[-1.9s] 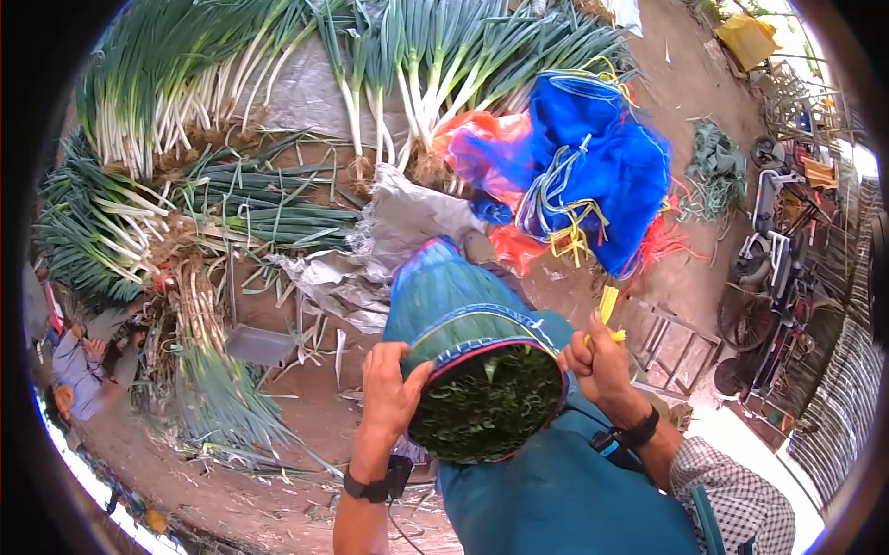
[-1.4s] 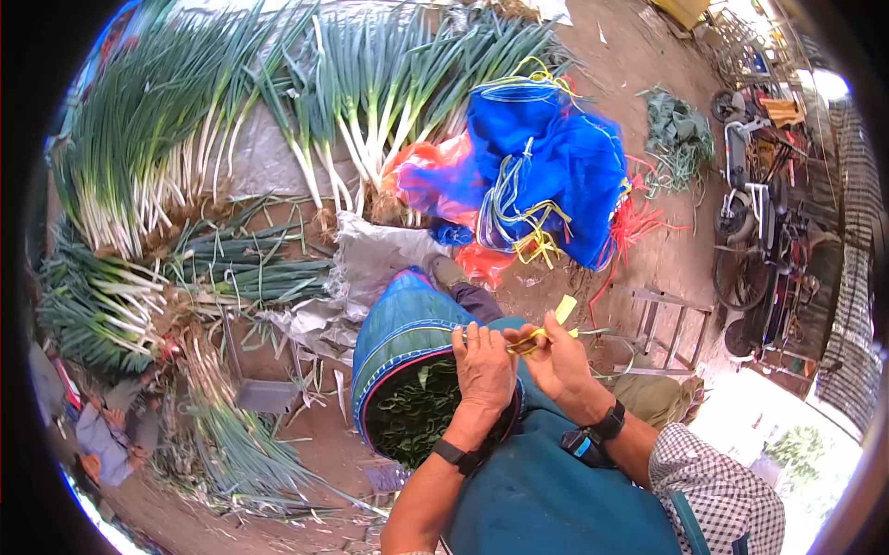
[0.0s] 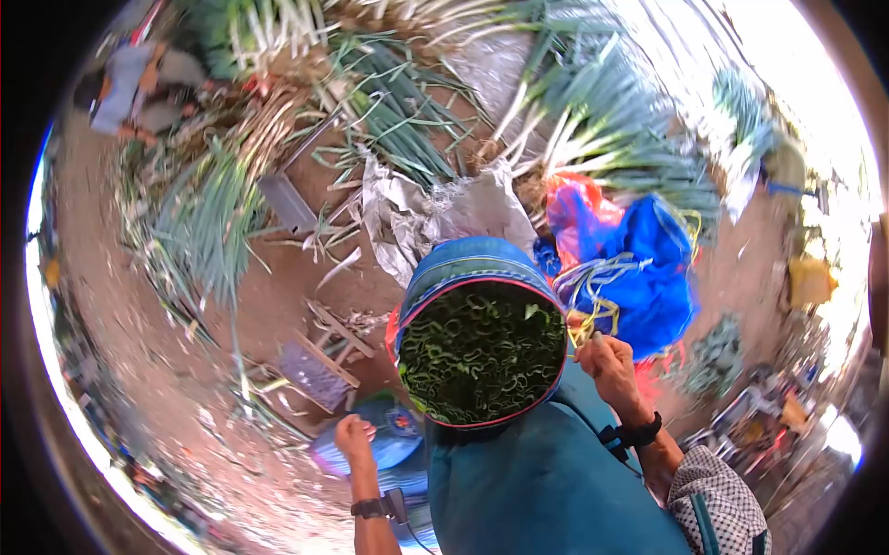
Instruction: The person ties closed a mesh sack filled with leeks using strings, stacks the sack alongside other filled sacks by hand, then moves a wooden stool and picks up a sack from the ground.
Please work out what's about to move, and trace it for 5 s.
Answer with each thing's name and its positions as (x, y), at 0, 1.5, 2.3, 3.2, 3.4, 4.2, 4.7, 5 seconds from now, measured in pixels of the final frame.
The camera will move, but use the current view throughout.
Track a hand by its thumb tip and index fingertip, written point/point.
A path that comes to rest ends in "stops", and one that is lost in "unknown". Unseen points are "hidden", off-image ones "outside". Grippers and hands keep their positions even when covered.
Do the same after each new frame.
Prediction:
blue mesh drawstring sack of leeks: (481, 330) (457, 353) (458, 347) (458, 379) (474, 358) (534, 299) (531, 285) (536, 278)
left hand: (355, 418)/(359, 416) (442, 398)/(445, 401) (402, 347)/(402, 347) (403, 379)/(411, 397) (418, 357)/(422, 369) (463, 290)/(462, 289) (455, 289)/(456, 288) (469, 305)/(466, 309)
right hand: (600, 334)/(594, 366) (563, 343)/(574, 372) (590, 376)/(605, 388) (617, 416)/(618, 442) (592, 373)/(604, 395) (650, 363)/(653, 375) (649, 360)/(656, 369) (639, 337)/(643, 358)

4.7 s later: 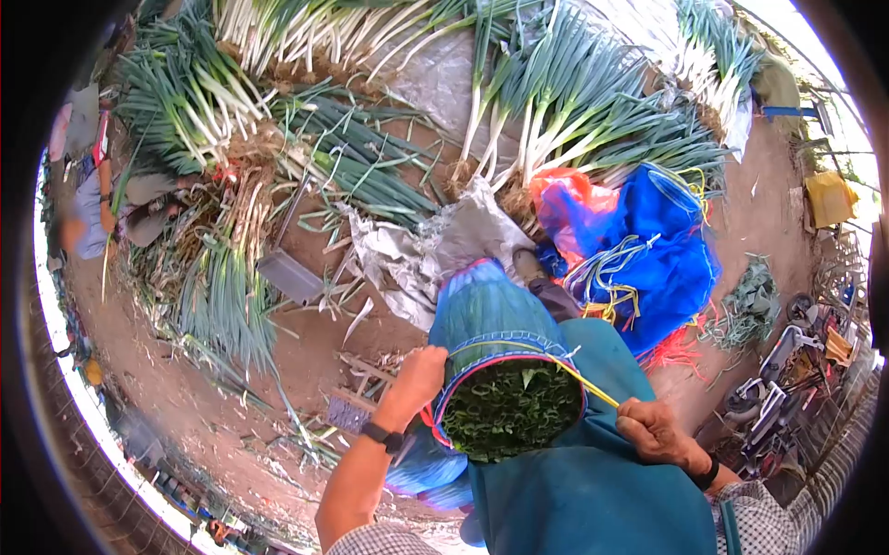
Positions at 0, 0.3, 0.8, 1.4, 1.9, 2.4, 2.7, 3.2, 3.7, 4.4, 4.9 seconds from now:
blue mesh drawstring sack of leeks: (501, 358) (502, 355) (481, 420) (464, 444) (475, 420) (476, 394) (479, 392) (463, 417) (443, 431) (466, 411) (467, 425)
left hand: (440, 362)/(441, 360) (451, 383)/(449, 386) (449, 380)/(437, 379) (572, 426)/(576, 400) (576, 388)/(573, 384) (563, 388)/(564, 390) (566, 388)/(563, 391) (571, 405)/(572, 392) (407, 439)/(390, 426) (470, 442)/(475, 438) (454, 436)/(455, 427)
right hand: (619, 425)/(629, 429) (607, 405)/(615, 421) (591, 494)/(608, 501) (621, 466)/(613, 496) (599, 380)/(587, 420) (615, 387)/(623, 377) (618, 384)/(619, 378) (593, 402)/(578, 400) (562, 414)/(553, 410) (568, 392)/(558, 392) (556, 423)/(545, 424)

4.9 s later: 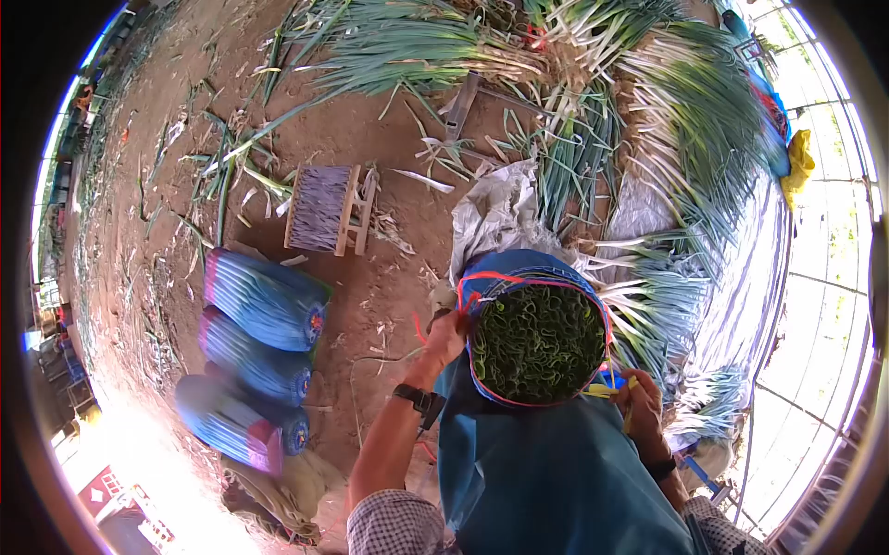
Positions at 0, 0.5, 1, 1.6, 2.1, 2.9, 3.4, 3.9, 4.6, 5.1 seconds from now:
blue mesh drawstring sack of leeks: (532, 325) (517, 313) (524, 309) (526, 314) (543, 312) (556, 308) (570, 317) (550, 324) (502, 324) (511, 329)
left hand: (468, 320)/(470, 316) (474, 307)/(468, 306) (475, 315)/(469, 311) (475, 308)/(472, 313) (498, 297)/(496, 297) (505, 283)/(497, 283) (521, 299)/(512, 290) (413, 373)/(415, 370) (490, 369)/(485, 360) (492, 369)/(486, 366)
right hand: (632, 380)/(623, 375) (626, 372)/(618, 367) (627, 374)/(620, 370) (616, 377)/(607, 370) (648, 406)/(640, 399) (646, 397)/(638, 390) (657, 411)/(648, 402) (664, 385)/(652, 383) (631, 392)/(618, 386) (627, 401)/(616, 393)

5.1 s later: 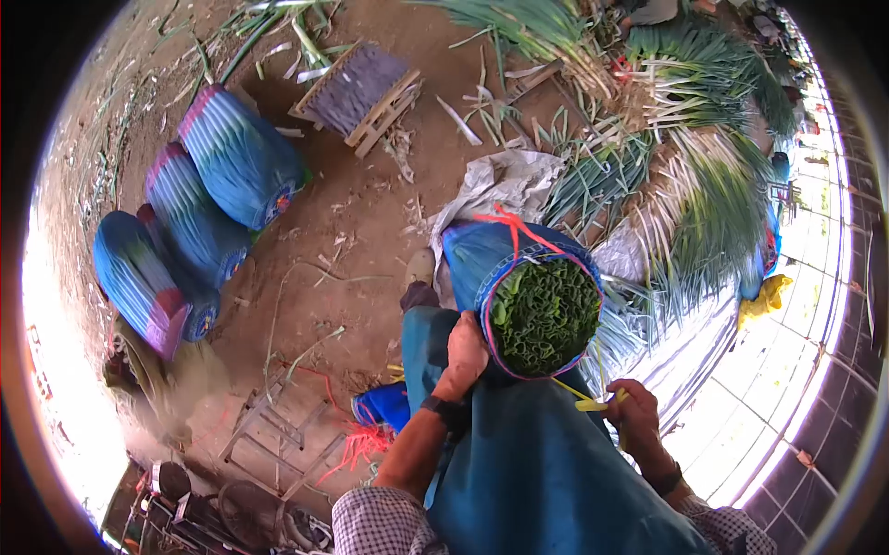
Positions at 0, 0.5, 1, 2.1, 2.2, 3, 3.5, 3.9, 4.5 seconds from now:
blue mesh drawstring sack of leeks: (528, 293) (578, 324) (590, 336) (570, 318) (579, 318) (602, 331) (666, 341) (692, 370) (716, 367)
left hand: (482, 325)/(474, 320) (515, 341)/(514, 335) (581, 414)/(604, 394) (587, 390)/(570, 382) (597, 394)/(583, 392) (562, 278)/(546, 272) (674, 272)/(660, 299) (682, 371)/(660, 397) (772, 308)/(781, 303)
right hand: (617, 402)/(609, 391) (650, 438)/(642, 429) (647, 437)/(640, 427) (602, 389)/(597, 381) (613, 381)/(610, 369) (615, 392)/(613, 381) (644, 410)/(642, 401) (672, 452)/(673, 439) (682, 396)/(678, 389)

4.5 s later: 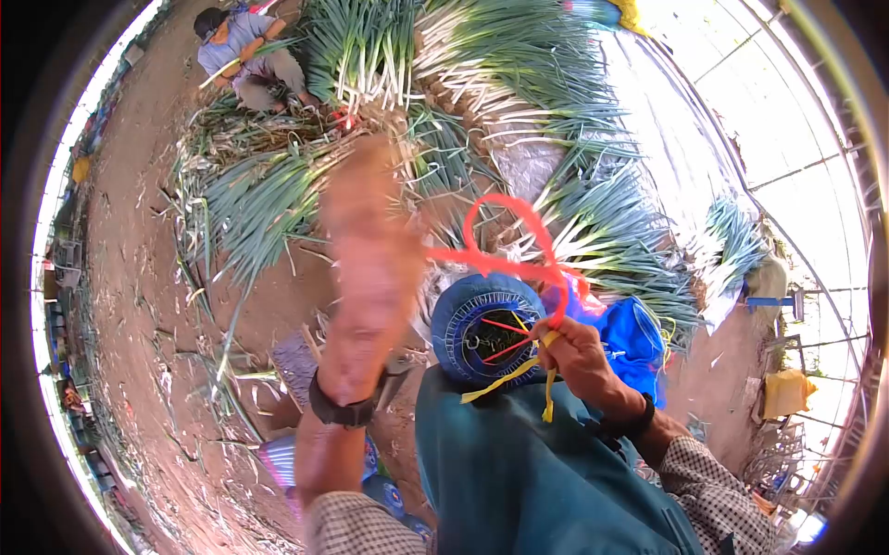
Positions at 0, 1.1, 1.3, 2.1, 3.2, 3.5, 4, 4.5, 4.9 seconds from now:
blue mesh drawstring sack of leeks: (489, 330) (444, 327) (447, 324) (484, 318) (457, 324) (465, 312) (474, 308) (477, 298) (489, 339)
left hand: (432, 248)/(434, 223) (516, 329)/(521, 315) (520, 344)/(517, 328) (517, 317)/(521, 331) (510, 343)/(508, 339) (503, 341)/(506, 333) (497, 350)/(503, 346) (446, 333)/(467, 350) (503, 357)/(531, 375)
right hand: (543, 334)/(531, 338) (469, 325)/(459, 316) (461, 278)/(458, 269) (552, 348)/(541, 338) (514, 360)/(504, 336) (511, 322)/(510, 331) (518, 309)/(514, 320) (509, 296)/(510, 316) (530, 358)/(529, 378)

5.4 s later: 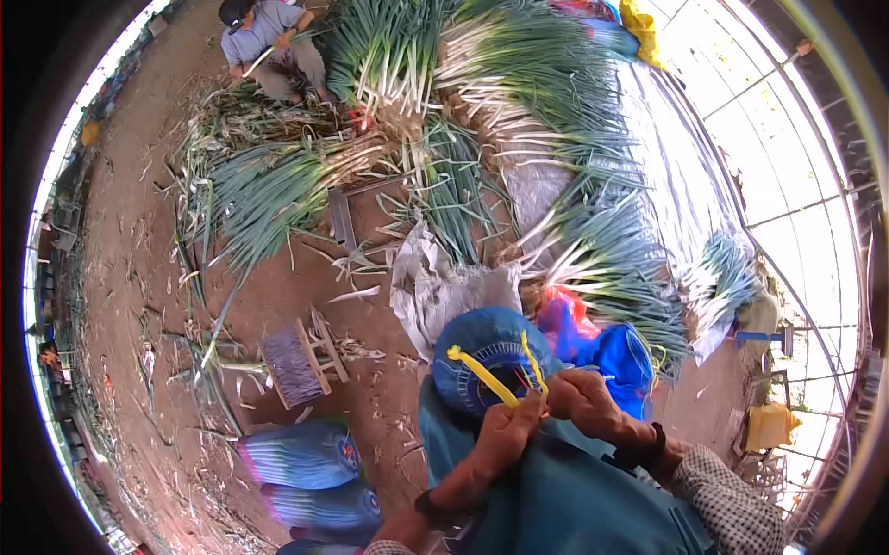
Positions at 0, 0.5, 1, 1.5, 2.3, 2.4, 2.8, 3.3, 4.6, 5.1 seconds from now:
blue mesh drawstring sack of leeks: (493, 361) (490, 335) (486, 319) (479, 327) (479, 330) (472, 334) (477, 340) (485, 329) (474, 328) (446, 335)
left hand: (529, 384)/(540, 413) (413, 358)/(423, 381) (577, 361)/(579, 358) (508, 346)/(512, 346) (523, 353)/(523, 349) (516, 344)/(517, 349) (503, 345)/(509, 355) (504, 359)/(504, 356) (495, 361)/(499, 339) (464, 337)/(477, 349)
right hand: (553, 383)/(554, 404) (575, 318)/(582, 340) (526, 360)/(535, 371) (541, 337)/(539, 352) (515, 317)/(534, 331) (482, 312)/(496, 314) (518, 373)/(518, 364) (510, 355)/(506, 354) (530, 341)/(526, 340) (502, 311)/(507, 323)

